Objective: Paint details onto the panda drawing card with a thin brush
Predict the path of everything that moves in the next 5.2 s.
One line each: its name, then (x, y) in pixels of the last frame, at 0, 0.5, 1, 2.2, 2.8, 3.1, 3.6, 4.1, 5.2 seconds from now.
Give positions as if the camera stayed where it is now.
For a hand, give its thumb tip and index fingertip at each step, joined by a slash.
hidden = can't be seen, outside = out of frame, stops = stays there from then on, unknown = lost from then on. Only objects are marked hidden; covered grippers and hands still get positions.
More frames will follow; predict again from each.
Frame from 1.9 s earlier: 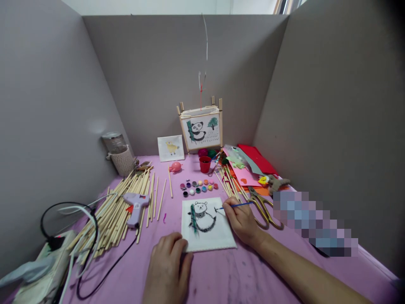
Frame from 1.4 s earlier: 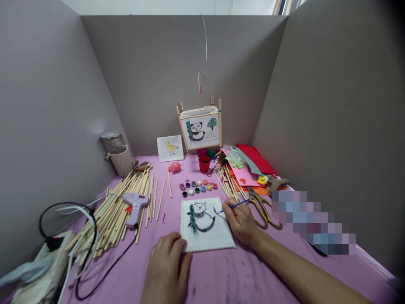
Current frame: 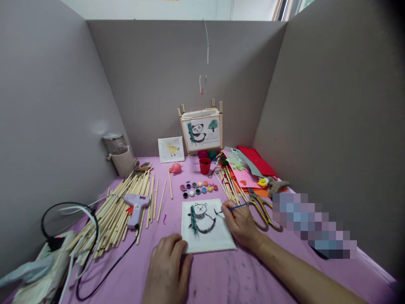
thin blue paintbrush: (233, 209) (234, 210) (235, 209) (232, 208) (235, 210) (237, 207) (236, 205) (242, 200) (237, 201)
left hand: (187, 254)/(189, 246) (188, 255)/(189, 247) (188, 254)/(189, 247) (188, 255)/(188, 246) (189, 254)/(188, 245) (187, 253)/(188, 246) (187, 250)/(187, 251) (180, 210)/(181, 204) (180, 214)/(183, 213)
right hand: (224, 207)/(223, 214) (225, 208)/(225, 216) (227, 207)/(225, 215) (223, 207)/(223, 215) (228, 208)/(225, 213) (229, 204)/(224, 206) (229, 202)/(224, 202) (235, 197)/(233, 205) (230, 199)/(229, 208)

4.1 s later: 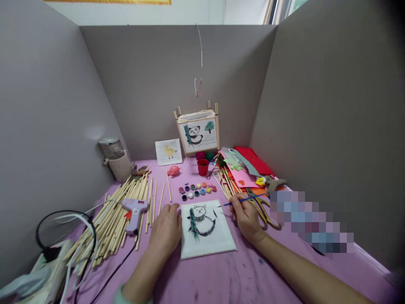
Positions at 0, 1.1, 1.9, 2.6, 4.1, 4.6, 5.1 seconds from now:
thin blue paintbrush: (240, 200) (236, 202) (237, 202) (233, 198) (204, 186) (231, 195) (229, 196)
left hand: (179, 213)/(180, 207) (180, 217)/(182, 216) stops
right hand: (233, 198)/(231, 206) (229, 200)/(228, 209) (229, 200)/(228, 208) (226, 196)/(224, 198) (198, 187)/(198, 190) (227, 194)/(226, 200) (224, 195)/(226, 202)

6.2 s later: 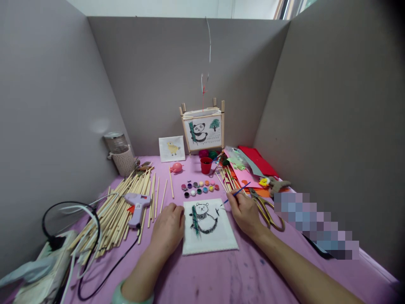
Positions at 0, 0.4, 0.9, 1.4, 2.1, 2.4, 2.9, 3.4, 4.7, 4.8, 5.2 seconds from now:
thin blue paintbrush: (234, 195) (235, 194) (212, 188) (199, 185) (237, 191) (233, 196) stops
right hand: (229, 195)/(228, 200) (230, 194)/(228, 198) (204, 190)/(201, 193) (193, 188)/(190, 190) (231, 190)/(229, 195) (227, 196)/(226, 202) (225, 196)/(224, 203) stops

